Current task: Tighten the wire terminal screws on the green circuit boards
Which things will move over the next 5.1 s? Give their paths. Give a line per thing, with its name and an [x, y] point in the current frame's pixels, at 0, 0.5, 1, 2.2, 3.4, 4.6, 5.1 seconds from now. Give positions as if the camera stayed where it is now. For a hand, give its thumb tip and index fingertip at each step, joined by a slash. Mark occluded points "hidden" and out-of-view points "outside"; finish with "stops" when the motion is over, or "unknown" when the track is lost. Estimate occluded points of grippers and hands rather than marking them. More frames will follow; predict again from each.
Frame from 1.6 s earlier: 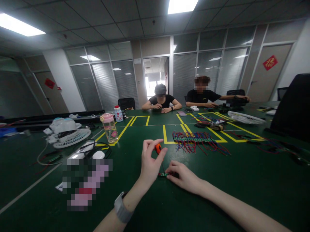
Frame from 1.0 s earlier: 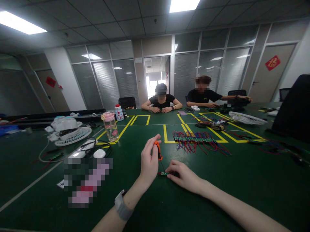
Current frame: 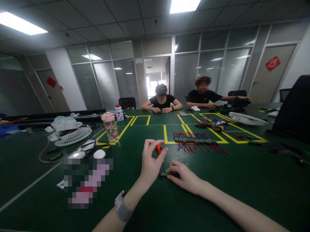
left hand: [163, 147]/[165, 141] [163, 148]/[164, 140] [160, 146]/[162, 137] [159, 146]/[164, 138] [159, 146]/[161, 135] [163, 147]/[164, 140] [159, 145]/[164, 139]

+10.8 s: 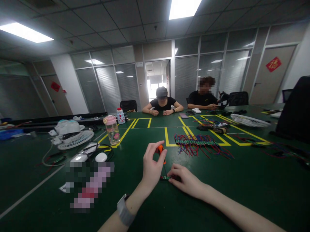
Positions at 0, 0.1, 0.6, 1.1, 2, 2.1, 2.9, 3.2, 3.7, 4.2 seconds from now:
orange-handled screwdriver: [162, 154] [161, 153] [163, 155] [161, 154] [149, 146] [148, 145] [161, 172] [163, 173] [153, 157] [148, 147]
left hand: [164, 150]/[164, 142] [164, 150]/[164, 142] [161, 149]/[164, 140] [162, 149]/[164, 143] [152, 143]/[152, 137] [152, 143]/[153, 136] [165, 183]/[170, 175] [166, 182]/[171, 177] [165, 160]/[164, 151] [155, 146]/[156, 140]

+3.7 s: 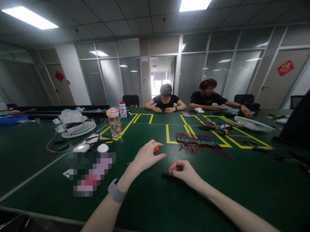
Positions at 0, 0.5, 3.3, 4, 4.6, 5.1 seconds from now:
orange-handled screwdriver: [153, 151] [149, 142] [157, 149] [158, 150] [155, 147] [150, 143]
small green circuit board with wires: [167, 171] [166, 174] [220, 144] hidden hidden hidden
small green circuit board with wires: hidden hidden [179, 138] [174, 138] [171, 137] [170, 139]
row of green circuit boards with red and blue wires: [197, 141] [197, 141] [198, 141] [194, 140] [190, 140] [190, 140]
left hand: [165, 156]/[164, 147] [157, 141]/[158, 135] [163, 147]/[166, 144] [164, 148]/[167, 145] [160, 144]/[163, 142] [154, 140]/[157, 138]
right hand: [169, 171]/[170, 172] [168, 174]/[168, 175] [222, 144]/[220, 147] unknown

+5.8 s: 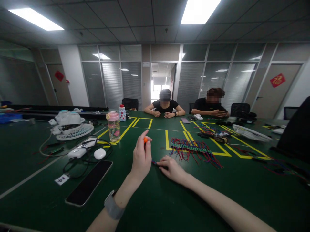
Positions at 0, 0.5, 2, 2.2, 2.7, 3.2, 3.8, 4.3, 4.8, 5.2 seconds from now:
orange-handled screwdriver: [145, 142] [159, 156] [167, 163] stops
small green circuit board with wires: [158, 164] [167, 187] [168, 186] [168, 186] [168, 185] [169, 184] [168, 187] stops
left hand: [148, 142]/[149, 132] [164, 150]/[165, 153] [174, 159]/[176, 155] [168, 153]/[175, 151] [169, 154]/[173, 152] [169, 154]/[174, 149] [170, 155]/[173, 149] [168, 154]/[173, 148] stops
right hand: [161, 168]/[156, 166] [169, 188]/[163, 190] [167, 188]/[163, 189] [167, 188]/[163, 188] [169, 189]/[164, 187] [168, 188]/[163, 187] [169, 188]/[163, 188] stops

